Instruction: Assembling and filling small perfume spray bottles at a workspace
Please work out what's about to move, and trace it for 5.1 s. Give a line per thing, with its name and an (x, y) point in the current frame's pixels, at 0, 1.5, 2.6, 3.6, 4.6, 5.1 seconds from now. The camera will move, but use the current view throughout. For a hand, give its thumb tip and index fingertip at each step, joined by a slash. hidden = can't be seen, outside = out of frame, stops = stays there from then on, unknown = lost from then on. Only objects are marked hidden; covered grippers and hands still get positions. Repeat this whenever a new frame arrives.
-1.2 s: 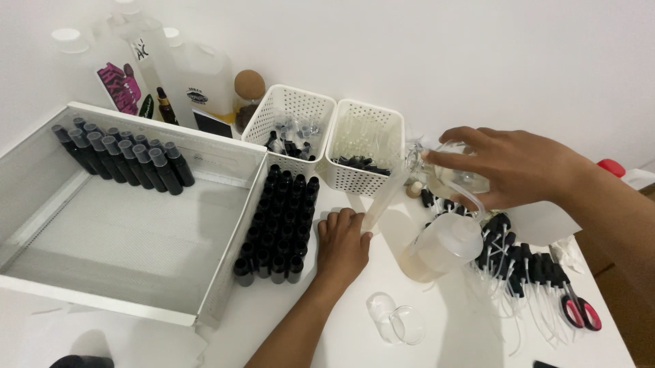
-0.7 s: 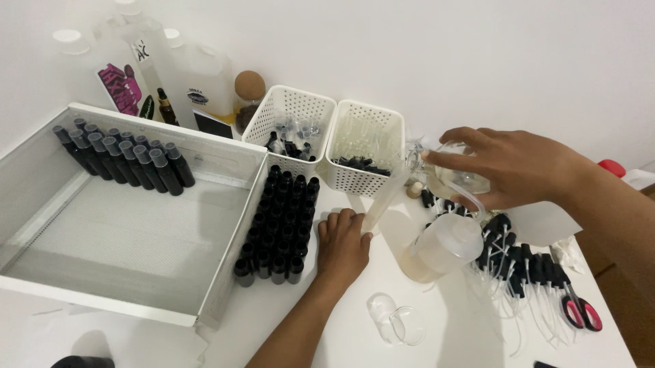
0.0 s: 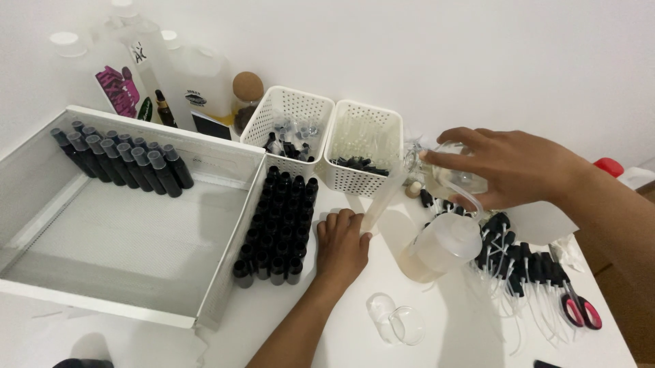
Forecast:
clear glass bottle of yellowish perfume: (453, 174) (414, 199) stops
translucent plastic squeeze bottle with bent spout: (441, 247) (441, 247) (452, 254) (460, 255) stops
right hand: (452, 202)/(424, 159) (446, 204)/(455, 156) (437, 278)/(471, 245) (445, 276)/(472, 268) stops

